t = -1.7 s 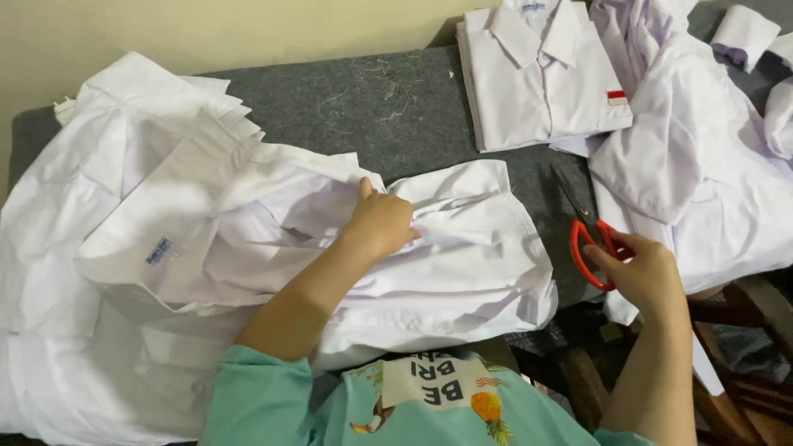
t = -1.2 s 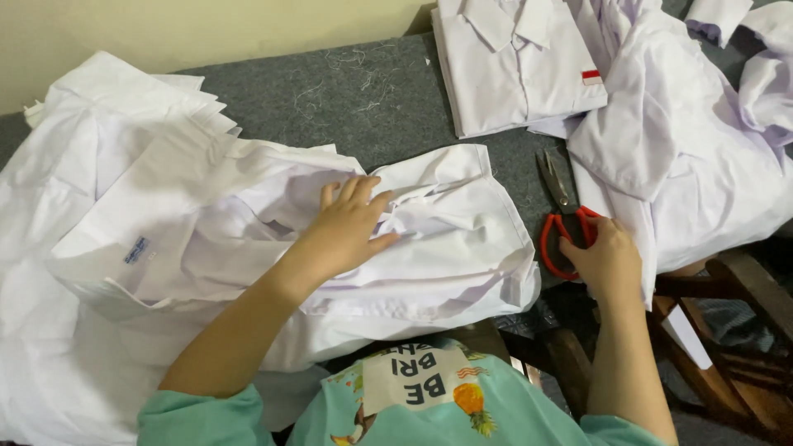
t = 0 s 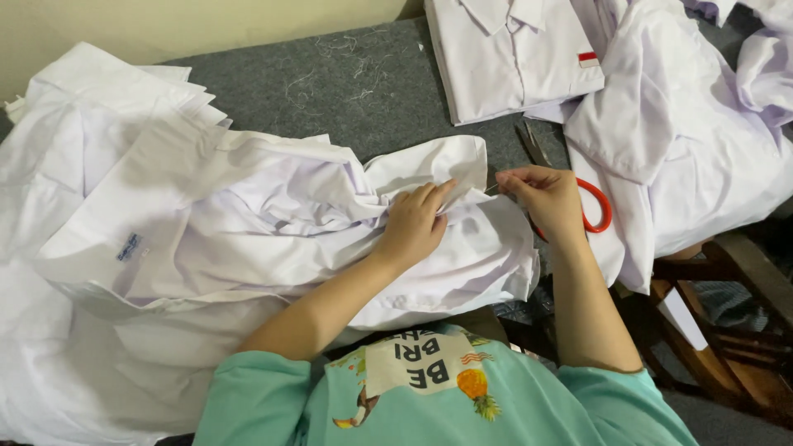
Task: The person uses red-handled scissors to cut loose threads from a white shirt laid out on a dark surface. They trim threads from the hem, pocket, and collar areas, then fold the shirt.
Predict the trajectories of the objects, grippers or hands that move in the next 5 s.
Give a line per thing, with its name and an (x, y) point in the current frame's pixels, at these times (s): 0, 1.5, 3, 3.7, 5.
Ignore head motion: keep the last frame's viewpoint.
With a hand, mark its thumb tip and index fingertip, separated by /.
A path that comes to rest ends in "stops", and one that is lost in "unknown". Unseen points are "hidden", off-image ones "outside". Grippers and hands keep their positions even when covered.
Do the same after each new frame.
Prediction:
white shirt with crest badge: (297, 229) (321, 245) (321, 215) (322, 228) (308, 201)
left hand: (443, 214)/(456, 184) (298, 204)/(270, 151) (45, 165)/(25, 153) (165, 304)/(178, 308) outside
right hand: (497, 179)/(496, 175) (475, 147)/(517, 173) (556, 120)/(574, 136) (540, 228)/(547, 230) unknown

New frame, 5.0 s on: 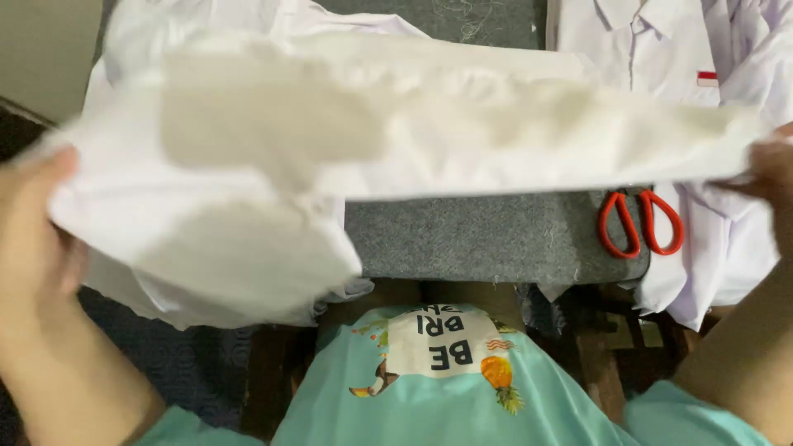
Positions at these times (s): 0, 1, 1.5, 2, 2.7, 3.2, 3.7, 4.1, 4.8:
white shirt with crest badge: (384, 142) (399, 190) (401, 185) (384, 176) (375, 188) (389, 176) (399, 203) (403, 191) (398, 175)
left hand: (72, 153)/(88, 143) (231, 257)/(217, 250) (238, 77)/(195, 39) (151, 105)/(130, 98) (154, 116)/(154, 95) (151, 206)/(169, 166) (215, 56)/(191, 52) (239, 37)/(242, 40) (220, 67)/(193, 36)

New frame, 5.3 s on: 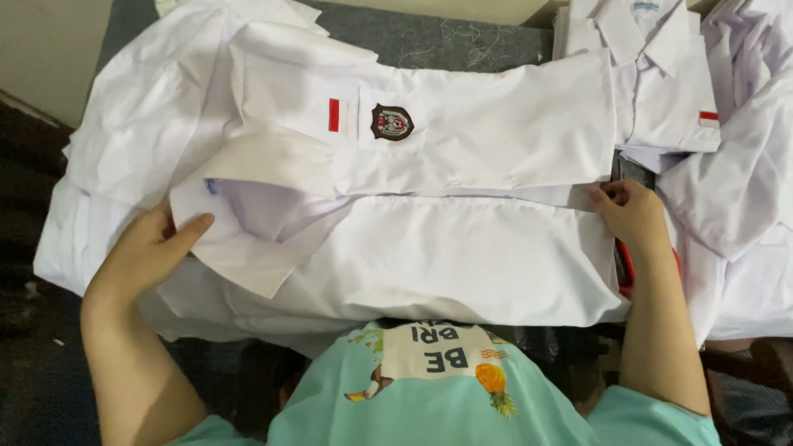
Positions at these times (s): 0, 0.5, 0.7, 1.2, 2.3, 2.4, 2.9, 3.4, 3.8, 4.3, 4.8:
left hand: (205, 216)/(207, 204) (243, 273)/(218, 216) (288, 319)/(299, 258) (229, 206)/(226, 184) (224, 195)/(223, 169) (262, 175)/(263, 179) (240, 132)/(257, 118) (238, 136)/(251, 117) (240, 137)/(250, 125) (246, 140)/(251, 128) (261, 142)/(264, 138)
right hand: (593, 189)/(603, 195) (608, 233)/(617, 230) (609, 235)/(616, 223) (616, 212)/(620, 197) (574, 203)/(573, 189) (535, 193)/(531, 185) (304, 177)/(290, 163) (299, 160)/(295, 154) (444, 12)/(439, 9) (426, 156)/(421, 133) (499, 232)/(508, 200)

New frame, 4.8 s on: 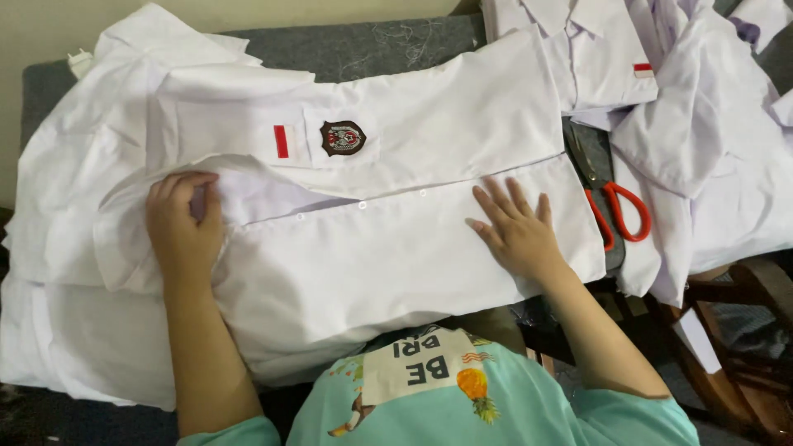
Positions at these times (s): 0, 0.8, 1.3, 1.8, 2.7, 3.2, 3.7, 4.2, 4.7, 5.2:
white shirt with crest badge: (365, 202) (365, 203) (365, 202) (364, 202) (358, 215) (358, 210) (364, 209) (360, 213) (357, 223) (356, 219)
left hand: (212, 188)/(214, 184) (222, 185)/(193, 181) (158, 180)/(155, 166) (95, 198)/(128, 199) (178, 234)/(185, 206) (196, 240)/(201, 208) (195, 240)/(202, 210) (202, 241)/(196, 207) (176, 189)/(174, 174) (206, 173)/(204, 171)
right hand: (472, 222)/(473, 188) (548, 145)/(554, 146) (548, 137)/(556, 139) (564, 141)/(573, 145) (366, 264)/(359, 257) (508, 107)/(503, 93) (517, 84)/(522, 84) (386, 23)/(395, 29) (243, 248)/(232, 228) (227, 248)/(204, 223)

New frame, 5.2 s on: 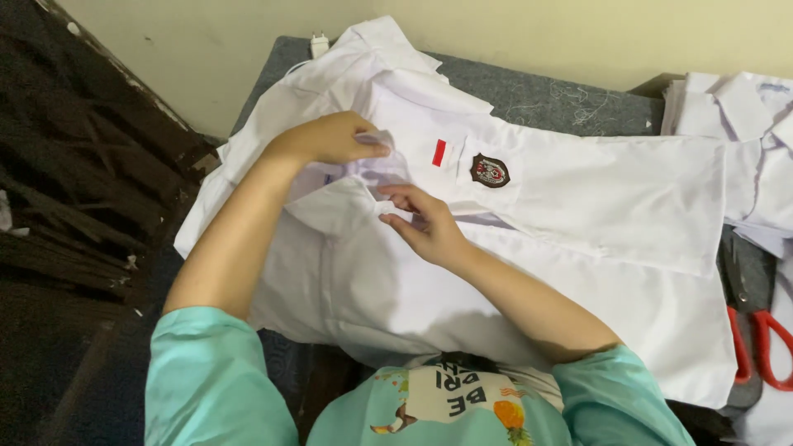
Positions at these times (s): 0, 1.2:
left hand: (385, 153)/(379, 152) (383, 198)/(389, 190)
right hand: (379, 217)/(375, 190) (389, 215)/(394, 209)

